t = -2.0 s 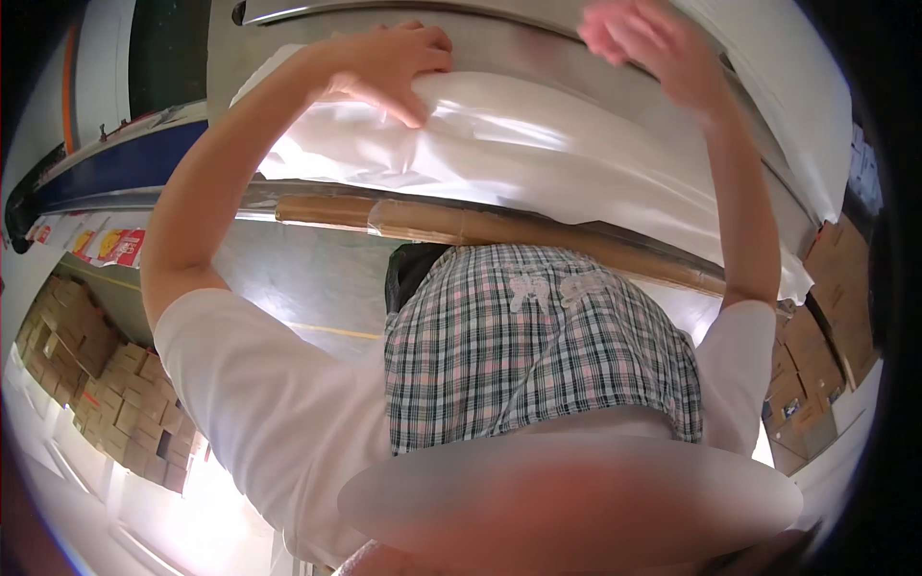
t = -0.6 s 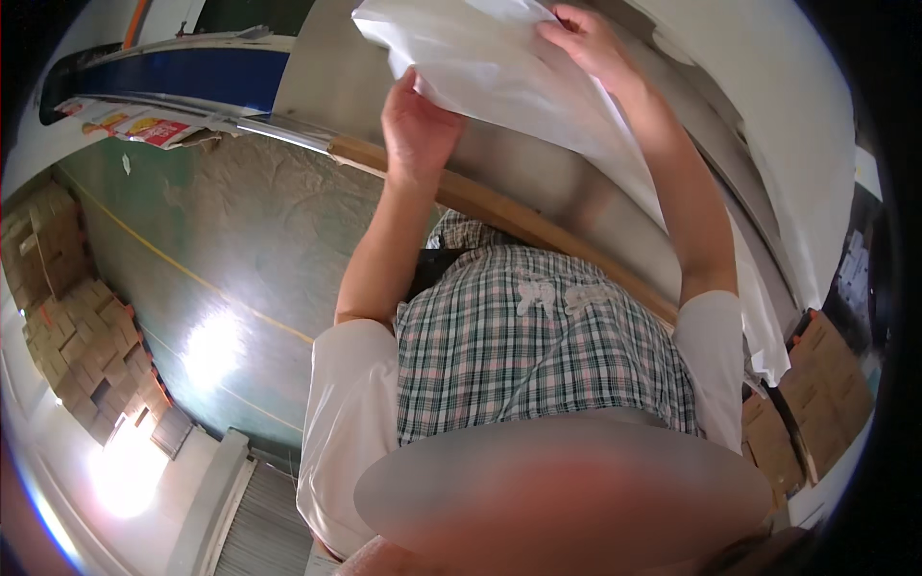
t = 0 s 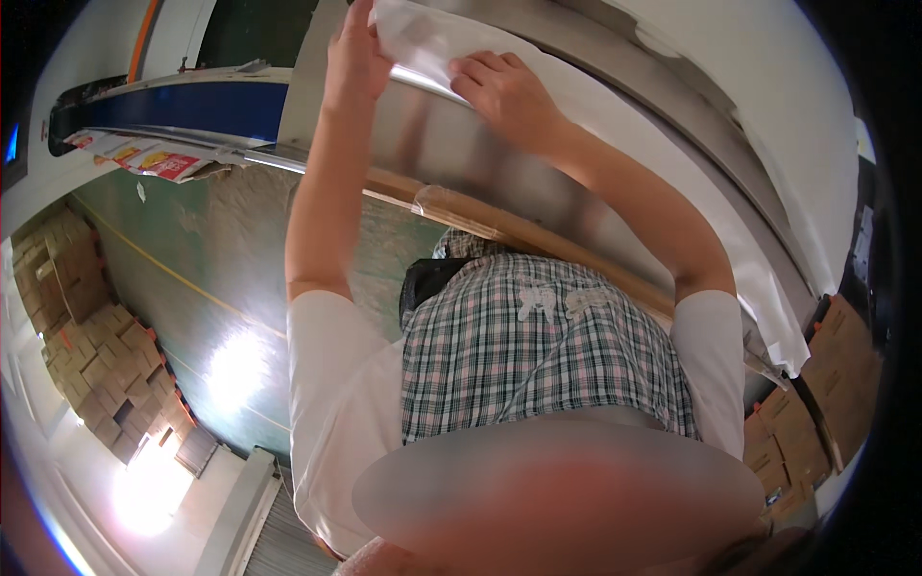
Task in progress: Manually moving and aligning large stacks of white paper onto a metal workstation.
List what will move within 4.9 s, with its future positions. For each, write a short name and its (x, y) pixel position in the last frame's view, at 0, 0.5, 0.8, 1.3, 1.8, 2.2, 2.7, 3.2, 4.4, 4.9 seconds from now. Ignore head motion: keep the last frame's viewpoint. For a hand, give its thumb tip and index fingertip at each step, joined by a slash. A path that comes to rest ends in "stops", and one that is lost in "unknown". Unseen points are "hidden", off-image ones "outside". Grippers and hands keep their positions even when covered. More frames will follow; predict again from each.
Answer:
long stack of white paper: (612, 122) (616, 137) (626, 162) (615, 172) (657, 203) (658, 204) (584, 193) (482, 145) (191, 93) (191, 93)
left hand: outside/(387, 1) outside (432, 5)/(416, 10) (315, 53)/(306, 53) (466, 87)/(441, 68) (556, 125)/(526, 97) (459, 137)/(456, 106) (537, 181)/(521, 151) outside outside
right hand: (474, 97)/(461, 84) (544, 119)/(525, 101) (566, 138)/(561, 120) (759, 289)/(772, 277) (801, 315)/(808, 316) (796, 295)/(795, 295) (772, 294)/(777, 271) (707, 259)/(695, 228) (716, 158)/(690, 159) (715, 164)/(689, 165)

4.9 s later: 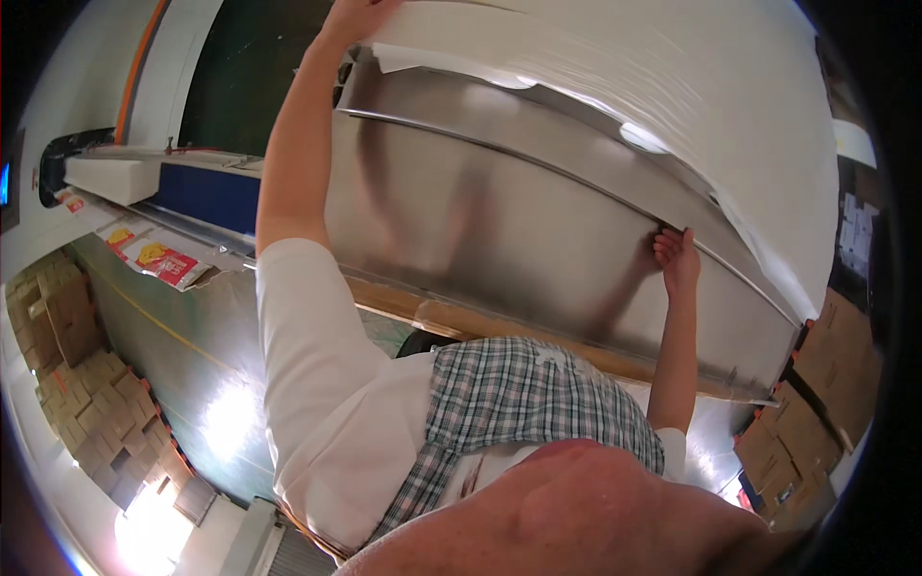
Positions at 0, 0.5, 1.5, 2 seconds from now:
long stack of white paper: hidden (620, 95) (717, 191) (718, 204)
left hand: outside (507, 100)/(534, 39) (412, 71)/(437, 8) (436, 50)/(452, 14)
right hand: (690, 229)/(666, 231) (616, 121)/(606, 106) (787, 295)/(794, 253) (800, 298)/(810, 280)

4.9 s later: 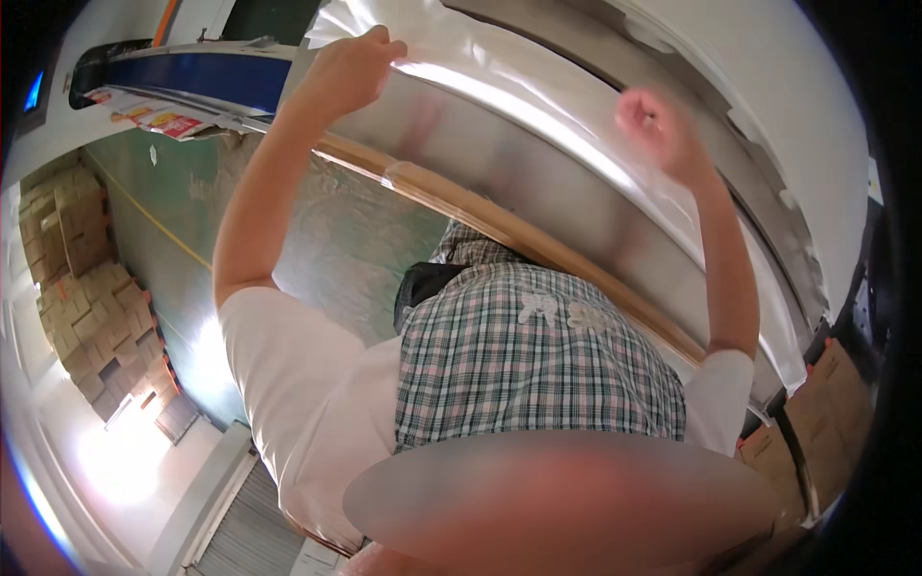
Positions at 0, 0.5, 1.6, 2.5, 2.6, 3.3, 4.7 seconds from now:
long stack of white paper: (583, 115) (532, 65) (563, 82) (598, 117) (597, 117) (648, 166) (715, 241)
left hand: (390, 70)/(399, 58) (357, 33)/(360, 23) (320, 13)/outside (322, 33)/(318, 21) (320, 32)/(314, 17) outside (484, 70)/(457, 62)
right hand: (622, 117)/(623, 111) outside (458, 78)/(433, 65) (614, 147)/(610, 133) (613, 147)/(610, 133) (610, 152)/(607, 132) (790, 337)/(779, 341)

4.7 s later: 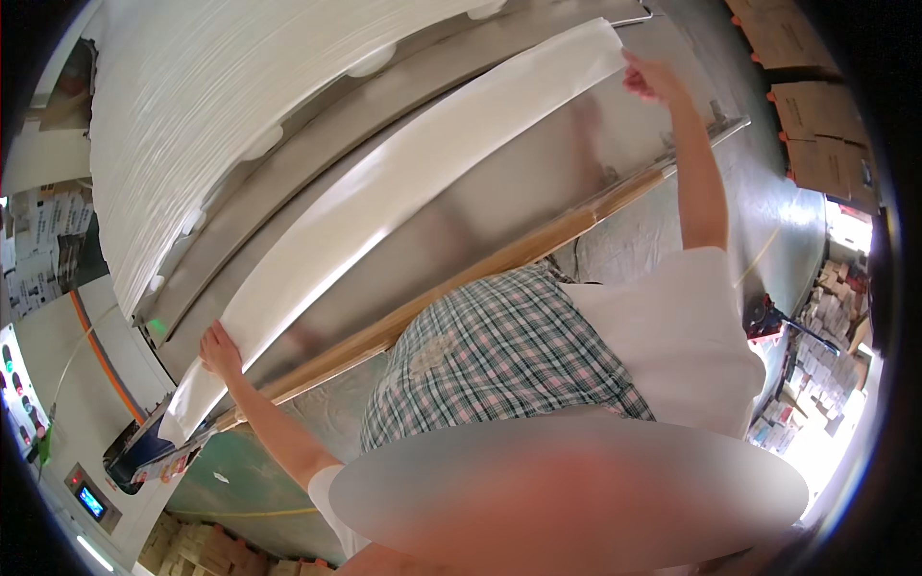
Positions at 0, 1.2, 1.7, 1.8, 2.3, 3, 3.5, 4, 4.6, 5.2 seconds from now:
long stack of white paper: (396, 180) (382, 205) (346, 297) (343, 299) (349, 298) (238, 409) (179, 444) (148, 447) (109, 457) (109, 457)
left hand: (216, 322)/(213, 327) (216, 324)/(214, 330) (372, 286)/(362, 253) (393, 272)/(378, 240) (396, 274)/(379, 232) (357, 292)/(312, 269) (300, 339)/(260, 314) (175, 344)/(165, 337) (118, 275)/(120, 269) (169, 244)/(157, 225)
right hand: (623, 55)/(628, 74) (587, 33)/(585, 23) (518, 185)/(503, 169) (493, 197)/(481, 182) (463, 182)/(478, 189) (415, 235)/(407, 217) (272, 333)/(283, 315) (261, 246)/(271, 256) (293, 183)/(297, 201) (281, 207)/(290, 220)

